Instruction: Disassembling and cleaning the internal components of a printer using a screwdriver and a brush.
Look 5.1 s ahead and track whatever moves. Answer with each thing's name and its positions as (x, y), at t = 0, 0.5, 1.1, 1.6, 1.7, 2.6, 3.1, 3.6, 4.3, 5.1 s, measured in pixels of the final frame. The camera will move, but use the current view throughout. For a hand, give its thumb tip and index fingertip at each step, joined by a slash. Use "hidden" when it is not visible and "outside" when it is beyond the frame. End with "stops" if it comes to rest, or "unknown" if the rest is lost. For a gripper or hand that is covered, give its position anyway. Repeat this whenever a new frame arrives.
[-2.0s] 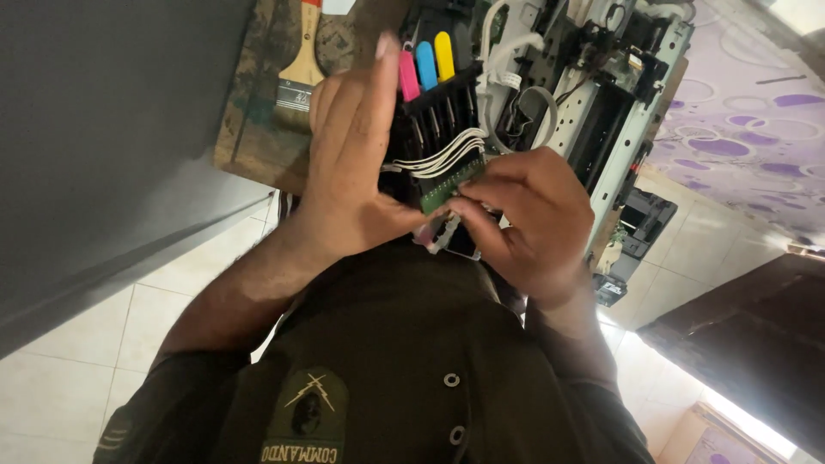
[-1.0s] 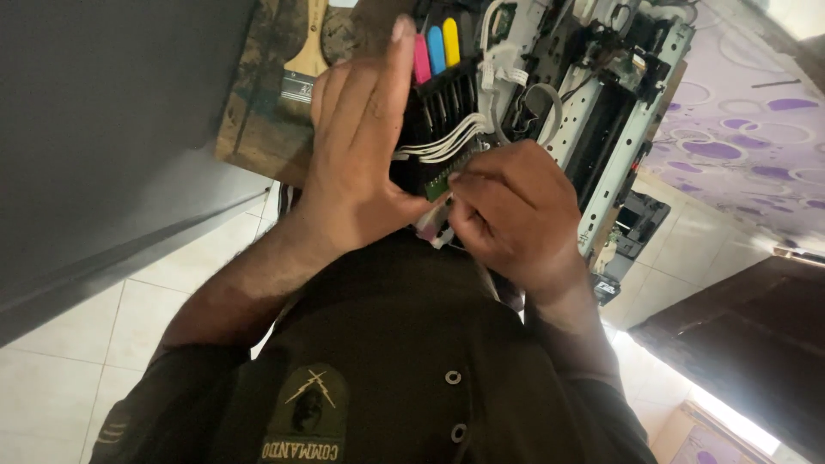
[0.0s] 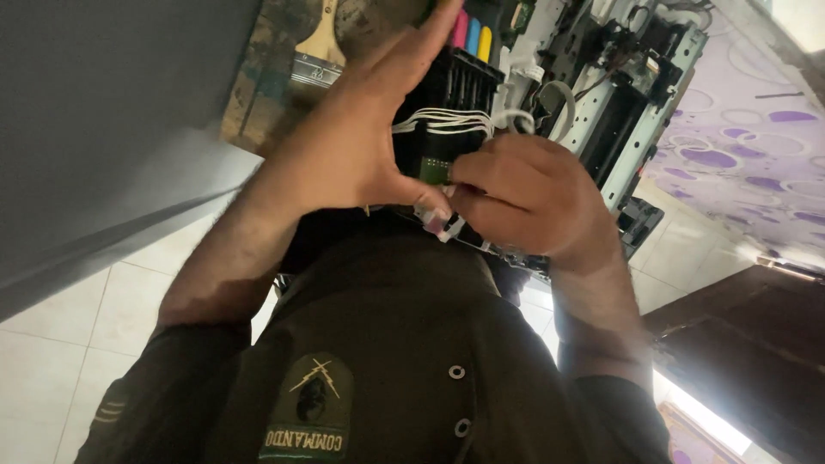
black ink cartridge assembly with colored tabs: (454, 98) (464, 111) (475, 79) (477, 85) (474, 89) (473, 71) (463, 62) (420, 41) (339, 30) (370, 25)
small green circuit board: (437, 170) (436, 179) (455, 163) (456, 167) (454, 170) (457, 150) (489, 119) (525, 78) (530, 69) (530, 69)
left hand: (460, 216)/(452, 1) (445, 242)/(474, 29) (477, 221)/outside (480, 226)/outside (473, 227)/outside (486, 207)/outside (491, 173)/outside (449, 122)/outside (367, 74)/outside unknown
right hand: (447, 181)/(469, 198) (444, 193)/(472, 214) (466, 176)/(486, 160) (472, 179)/(475, 178) (467, 179)/(470, 180) (480, 155)/(481, 177) (515, 132)/(508, 157) (499, 114)/(503, 112) (567, 151)/(572, 146) (604, 185)/(614, 181)

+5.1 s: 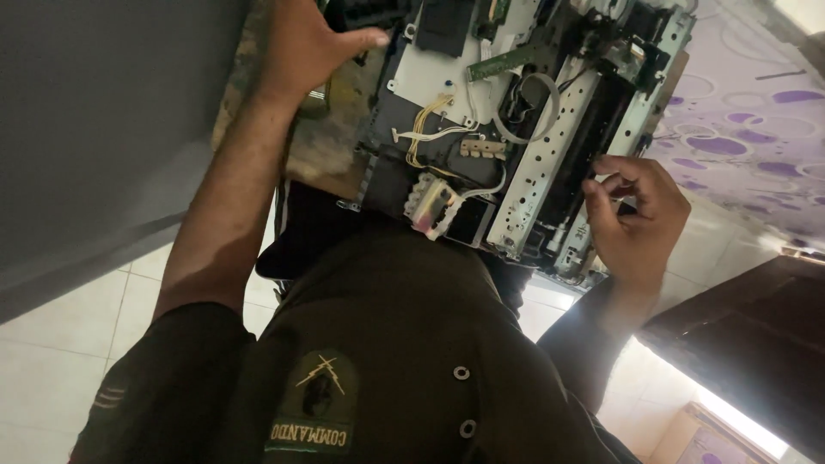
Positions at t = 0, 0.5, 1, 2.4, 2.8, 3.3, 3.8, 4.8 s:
black ink cartridge assembly with colored tabs: (337, 27) (353, 25) stops
wooden paintbrush with red handle tip: (313, 95) (309, 55) (271, 22) (271, 22) (271, 22) (271, 22) (271, 22) (289, 42)
right hand: (590, 174)/(598, 169) (622, 181)/(646, 163) (613, 202)/(639, 182) (647, 186)/(643, 170) (646, 182)/(648, 164) (631, 190)/(656, 175) (639, 205)/(662, 192) (642, 225)/(662, 210)

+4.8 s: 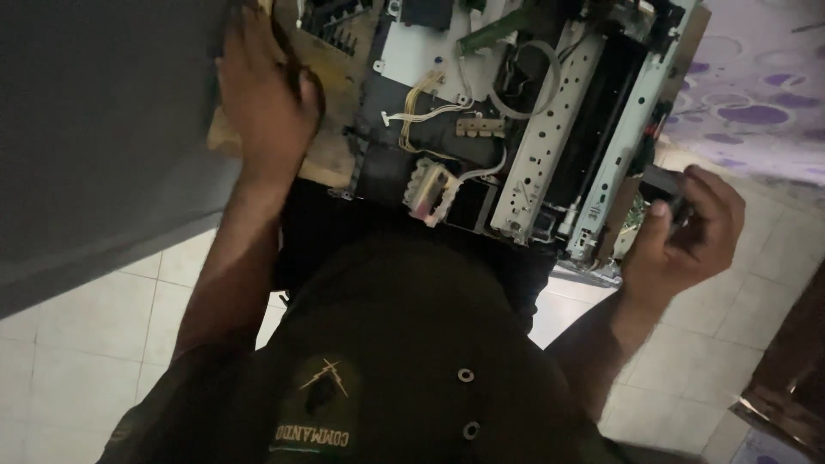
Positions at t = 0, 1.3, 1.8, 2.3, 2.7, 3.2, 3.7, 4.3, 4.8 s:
black ink cartridge assembly with colored tabs: (330, 9) hidden hidden (331, 146) (372, 170) (408, 196) (433, 172) (451, 176) (438, 209)
wooden paintbrush with red handle tip: (281, 32) (620, 265) (623, 229) (649, 197) (568, 189) (616, 224) (533, 242) (536, 250) (585, 235)
left hand: (296, 69)/(259, 4) (392, 118)/(359, 50) unknown
right hand: (663, 195)/(686, 178) (676, 296)/(650, 276) (679, 268)/(656, 232) (739, 236)/(681, 212) (582, 134)/(556, 103) (719, 228)/(718, 225) (724, 296)/(726, 238) (593, 265)/(591, 276) (643, 275)/(644, 240)

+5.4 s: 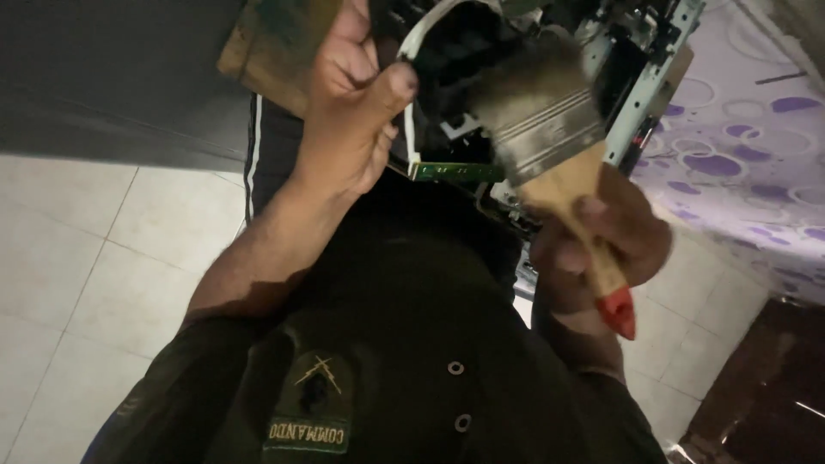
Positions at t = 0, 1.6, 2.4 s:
black ink cartridge assembly with colored tabs: (458, 62) (471, 54) outside
wooden paintbrush with red handle tip: (565, 180) (626, 209) (623, 137)
left hand: (404, 80)/(388, 73) (435, 108)/(426, 1) outside
right hand: (584, 188)/(537, 177) (642, 241)/(620, 213) (660, 174)/(649, 159)

